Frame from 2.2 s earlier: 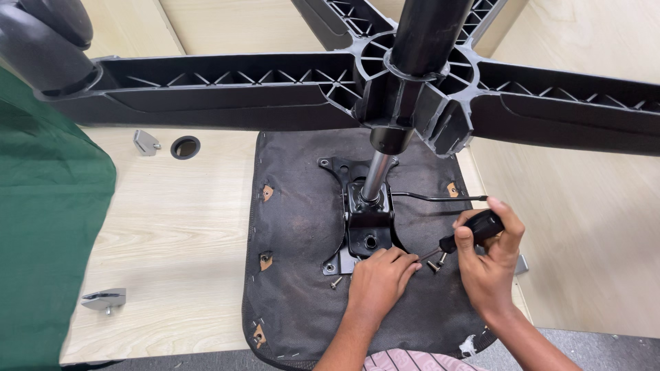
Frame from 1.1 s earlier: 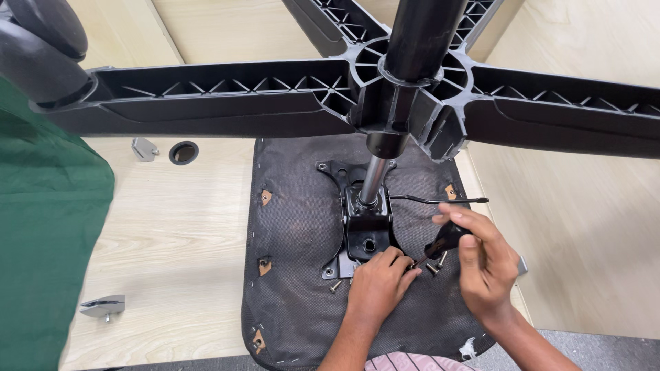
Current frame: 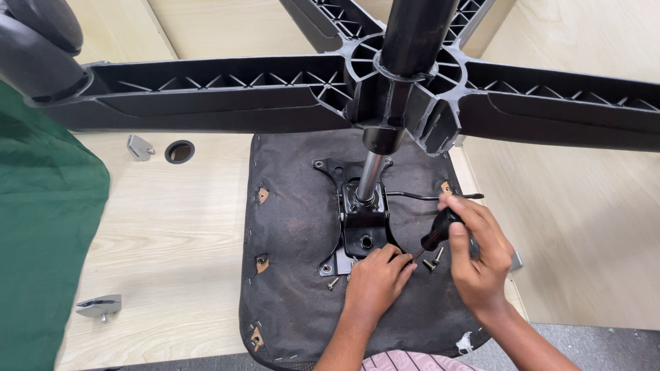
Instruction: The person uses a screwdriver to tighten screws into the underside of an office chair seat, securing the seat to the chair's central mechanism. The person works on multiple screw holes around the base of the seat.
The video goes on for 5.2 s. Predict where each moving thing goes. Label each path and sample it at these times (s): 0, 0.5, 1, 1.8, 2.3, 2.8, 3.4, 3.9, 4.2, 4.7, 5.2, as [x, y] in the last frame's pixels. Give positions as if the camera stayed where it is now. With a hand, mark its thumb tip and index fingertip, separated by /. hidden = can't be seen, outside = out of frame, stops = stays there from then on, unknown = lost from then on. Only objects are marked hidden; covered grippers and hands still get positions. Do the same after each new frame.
right hand: [450, 225]/[449, 203] [432, 223]/[449, 204] [452, 226]/[448, 209] [467, 226]/[460, 203] [432, 226]/[449, 205] [445, 226]/[451, 209] [431, 221]/[447, 209] [454, 231]/[452, 213] [445, 229]/[460, 216] [450, 227]/[453, 210] [436, 227]/[453, 209]

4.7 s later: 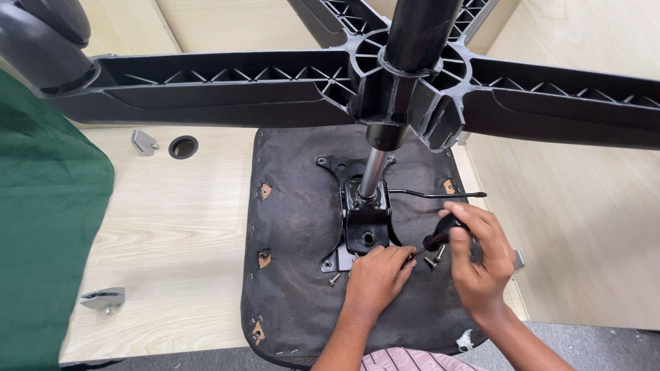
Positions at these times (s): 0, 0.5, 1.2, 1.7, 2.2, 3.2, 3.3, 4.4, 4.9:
right hand: [451, 225]/[454, 208] [437, 225]/[454, 207] [435, 224]/[457, 207] [445, 224]/[446, 208] [437, 221]/[451, 208] [431, 222]/[444, 207] [440, 225]/[444, 209] [433, 224]/[448, 205] [454, 231]/[448, 211]

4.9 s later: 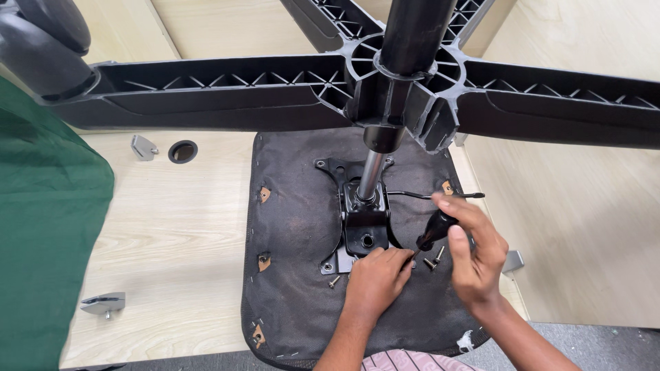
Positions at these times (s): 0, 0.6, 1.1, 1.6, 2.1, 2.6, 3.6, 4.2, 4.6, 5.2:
right hand: [452, 231]/[445, 211] [435, 223]/[450, 210] [434, 222]/[453, 210] [436, 225]/[453, 215] [441, 235]/[439, 217] [440, 232]/[441, 211] [448, 226]/[449, 206] [441, 227]/[448, 211] [442, 225]/[448, 208] [437, 231]/[455, 213]

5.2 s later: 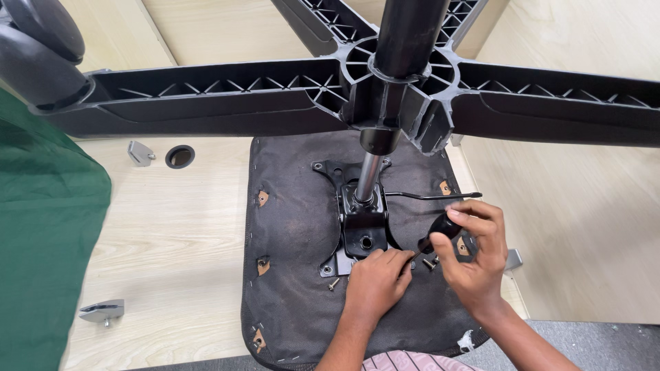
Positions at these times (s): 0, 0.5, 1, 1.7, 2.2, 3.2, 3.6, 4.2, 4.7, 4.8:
black-handled screwdriver: [437, 234] [434, 233] [430, 231] [434, 231] [435, 231] [434, 233] [459, 225] [448, 229] [444, 231] [443, 233]
left hand: [410, 266]/[410, 254] [409, 265]/[411, 253] [409, 264]/[410, 252] [412, 265]/[412, 250] [412, 265]/[413, 250] [348, 260]/[355, 248] [343, 292]/[341, 277] [346, 285]/[332, 268] [379, 303]/[376, 277] [391, 303]/[389, 277]
right hand: [436, 232]/[454, 214] [454, 235]/[450, 217] [447, 230]/[444, 211] [444, 227]/[449, 210] [451, 223]/[451, 206] [445, 225]/[446, 205] [484, 211]/[489, 189] [469, 216]/[474, 193] [463, 220]/[468, 196] [461, 222]/[467, 199]

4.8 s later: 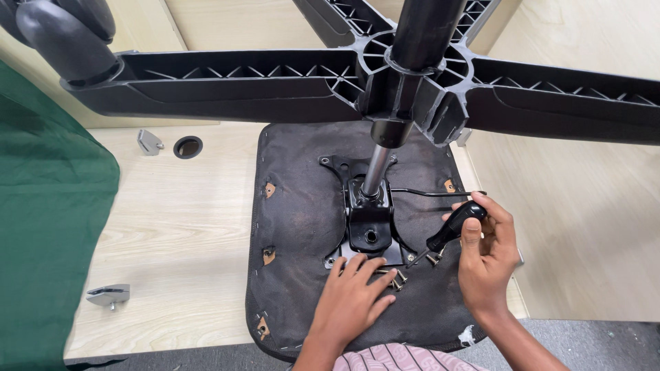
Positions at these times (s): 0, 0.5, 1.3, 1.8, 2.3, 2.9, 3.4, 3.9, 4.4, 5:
black-handled screwdriver: [449, 230] [449, 233] [439, 231] [439, 232] [439, 233] [438, 234] [438, 235] [438, 235] [438, 236] [432, 234]
silver screw: [384, 286] [390, 286] [320, 257] [324, 268] stops
silver screw: [337, 276] [337, 276] [337, 276] [337, 276] [337, 276] [331, 270] [326, 266] [330, 263] [329, 255] [331, 261]
left hand: [393, 299]/[392, 273] [393, 286]/[389, 277] [326, 261]/[317, 258] [312, 256]/[311, 251] [332, 272]/[318, 266] [337, 271]/[323, 265] [329, 267]/[320, 266] [334, 266]/[326, 264] [327, 254]/[322, 256] [334, 265]/[329, 255]
right hand: [467, 219]/[474, 197] [469, 222]/[475, 200] [461, 218]/[470, 195] [463, 218]/[470, 196] [462, 219]/[469, 197] [460, 219]/[467, 198] [460, 220]/[468, 200] [460, 220]/[466, 198] [459, 220]/[467, 198] [454, 220]/[461, 196]

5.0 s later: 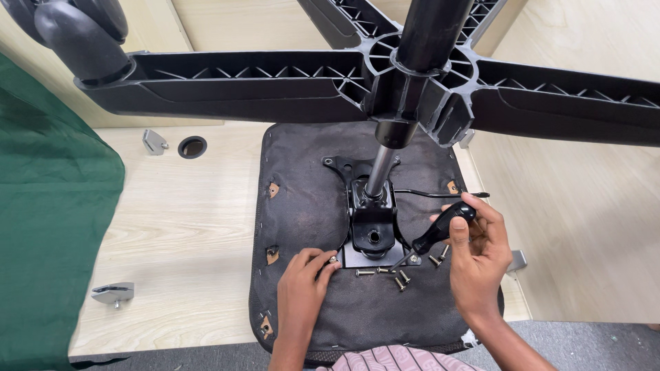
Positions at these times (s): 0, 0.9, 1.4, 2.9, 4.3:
black-handled screwdriver: [434, 233] [424, 235] [423, 236] [359, 230] [344, 241]
right hand: [456, 219]/[463, 196] [443, 220]/[449, 198] [441, 223]/[446, 201] [357, 238]/[361, 211] [337, 244]/[334, 224]

